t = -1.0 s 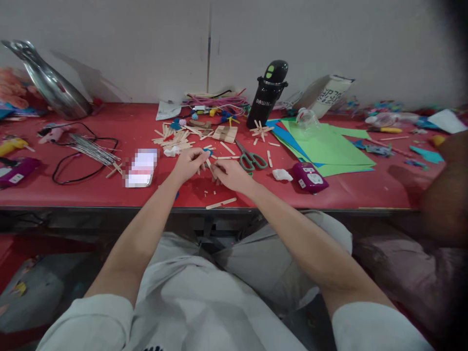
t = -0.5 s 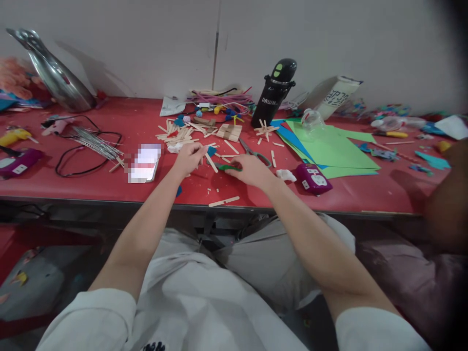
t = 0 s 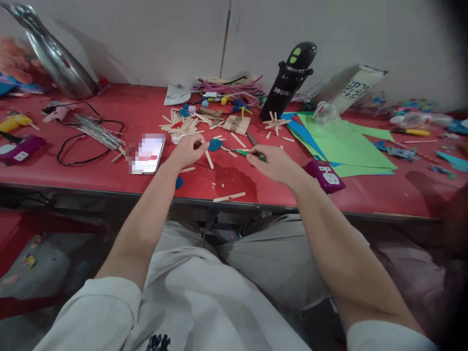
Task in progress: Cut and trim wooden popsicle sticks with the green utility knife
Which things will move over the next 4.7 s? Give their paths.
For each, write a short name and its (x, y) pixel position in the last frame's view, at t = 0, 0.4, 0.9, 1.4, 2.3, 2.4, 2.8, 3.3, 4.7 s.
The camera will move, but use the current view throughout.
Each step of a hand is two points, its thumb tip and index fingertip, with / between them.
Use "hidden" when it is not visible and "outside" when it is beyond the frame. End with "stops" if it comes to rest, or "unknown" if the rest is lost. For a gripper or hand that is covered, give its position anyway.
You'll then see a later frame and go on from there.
green utility knife: (249, 153) (241, 164) (241, 165) (242, 165) (248, 137) (249, 136) (255, 142) (240, 166) (234, 168)
wooden popsicle stick: (208, 158) (210, 159) (211, 158) (212, 158) (216, 169) (216, 166) (224, 157) (219, 157) (219, 157)
left hand: (208, 145)/(199, 149) (214, 144)/(208, 150) (214, 143)/(210, 149) (216, 143)/(213, 148) (231, 160)/(225, 162) (228, 161)/(224, 165) (216, 157)/(215, 160) (212, 157)/(209, 162) (212, 157)/(208, 162)
right hand: (247, 157)/(246, 161) (235, 167)/(236, 166) (234, 168)/(235, 168) (236, 168)/(238, 167) (230, 155)/(240, 153) (233, 153)/(244, 151) (247, 154)/(253, 153) (241, 172)/(231, 156) (236, 173)/(225, 159)

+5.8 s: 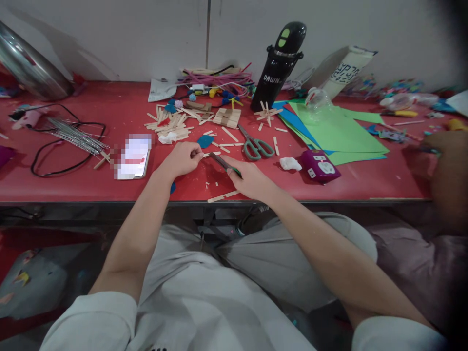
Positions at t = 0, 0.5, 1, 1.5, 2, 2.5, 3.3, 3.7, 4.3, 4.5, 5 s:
green utility knife: (227, 166) (228, 165) (228, 166) (228, 167) (228, 166) (228, 166) (238, 156) (246, 141) (252, 126) (241, 131) (248, 122)
wooden popsicle stick: (211, 154) (211, 154) (211, 154) (211, 154) (211, 154) (210, 154) (211, 149) (220, 151) (216, 149) (220, 149) (224, 142)
left hand: (203, 155)/(199, 161) (204, 155)/(198, 161) (204, 154)/(199, 160) (203, 154)/(199, 160) (203, 155)/(199, 161) (204, 154)/(200, 161) (201, 150)/(197, 157) (210, 152)/(206, 158) (207, 146)/(203, 156) (212, 148)/(209, 157) (218, 139)/(213, 149)
right hand: (231, 171)/(216, 154) (229, 171)/(216, 154) (229, 171)/(215, 154) (230, 172)/(214, 156) (230, 171)/(215, 154) (229, 171)/(215, 154) (236, 161)/(228, 145) (232, 141)/(242, 152) (224, 140)/(239, 143) (213, 152)/(234, 143) (228, 139)/(238, 139)

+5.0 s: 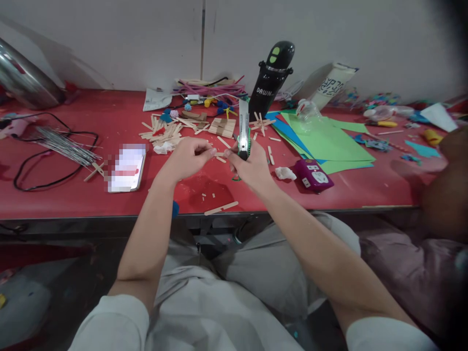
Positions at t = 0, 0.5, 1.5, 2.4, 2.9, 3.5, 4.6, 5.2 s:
green utility knife: (244, 135) (246, 135) (244, 143) (235, 148) (225, 158) (226, 154) (222, 158) (223, 158)
wooden popsicle stick: (220, 154) (210, 154) (213, 164) (214, 165) (210, 173) (216, 180) (216, 185) (216, 186)
left hand: (214, 151)/(209, 161) (199, 150)/(194, 162) (205, 165)/(205, 175) (211, 164)/(207, 171) (212, 156)/(198, 179) (217, 157)/(200, 180) (212, 163)/(201, 182) (214, 164)/(201, 182)
right hand: (225, 151)/(235, 151) (219, 152)/(235, 151) (217, 163)/(232, 156) (218, 167)/(224, 165) (212, 176)/(219, 180) (216, 176)/(225, 184) stops

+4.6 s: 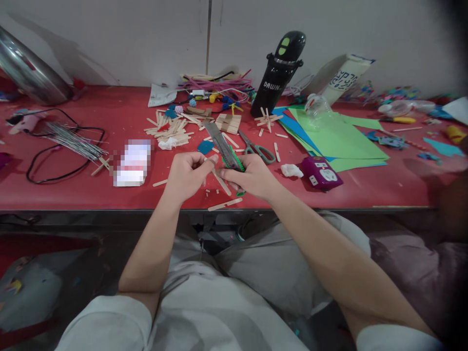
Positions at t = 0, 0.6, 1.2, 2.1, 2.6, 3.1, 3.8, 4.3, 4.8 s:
green utility knife: (227, 153) (228, 153) (228, 154) (231, 154) (247, 140) (245, 140) (225, 167) (219, 176) (220, 175)
wooden popsicle stick: (220, 180) (221, 181) (221, 182) (221, 170) (220, 163) (219, 163) (193, 167) stops
left hand: (217, 158)/(205, 177) (219, 159)/(205, 177) (222, 160)/(207, 176) (216, 151)/(204, 171) (216, 163)/(214, 163) (214, 162)/(212, 165) (187, 155)/(180, 164) stops
right hand: (220, 173)/(231, 181) (218, 173)/(229, 178) (216, 176)/(226, 178) (217, 158)/(224, 174) (226, 163)/(229, 158) (223, 161)/(228, 159) (221, 171)/(225, 178) (217, 179)/(214, 183) (217, 179)/(214, 183)

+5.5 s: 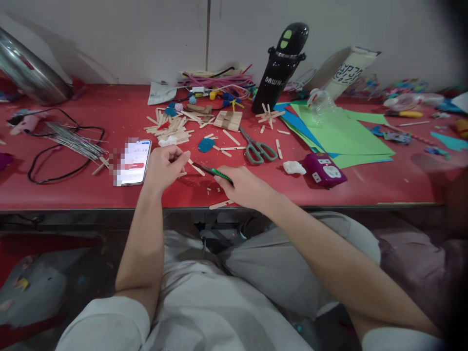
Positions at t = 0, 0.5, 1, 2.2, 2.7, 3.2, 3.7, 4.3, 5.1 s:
green utility knife: (217, 174) (216, 174) (218, 169) (242, 141) (220, 143) (221, 165) (218, 172) (217, 172) (209, 169)
wooden popsicle stick: (196, 167) (195, 166) (193, 166) (215, 157) (207, 167) (191, 160) stops
wooden popsicle stick: (224, 204) (224, 204) (224, 204) (214, 156) (206, 166) (190, 160) stops
left hand: (189, 155)/(184, 164) (186, 155)/(182, 165) (184, 155)/(179, 164) (210, 163)/(206, 172) (207, 167)/(211, 154) (187, 148)/(189, 145) (187, 147)/(189, 145) (187, 147)/(188, 146) (191, 148)/(194, 148)
right hand: (218, 178)/(216, 183) (217, 178)/(214, 182) (216, 175)/(214, 179) (221, 147)/(230, 153) (205, 161)/(213, 157) (220, 170)/(219, 174) (217, 176)/(211, 175) (216, 176)/(209, 175) (217, 177)/(203, 164)

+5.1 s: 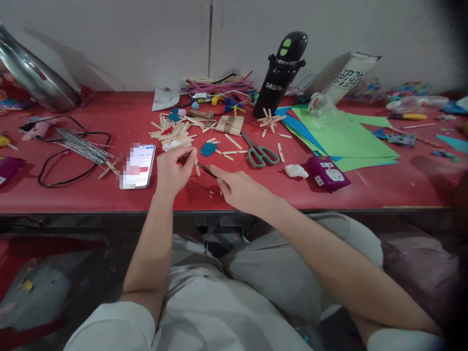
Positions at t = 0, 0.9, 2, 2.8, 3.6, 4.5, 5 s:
left hand: (194, 152)/(197, 152) (196, 153)/(198, 152) (195, 153)/(198, 151) (189, 148)/(190, 155) (184, 148)/(181, 165) (187, 148)/(183, 163) (196, 152)/(188, 167)

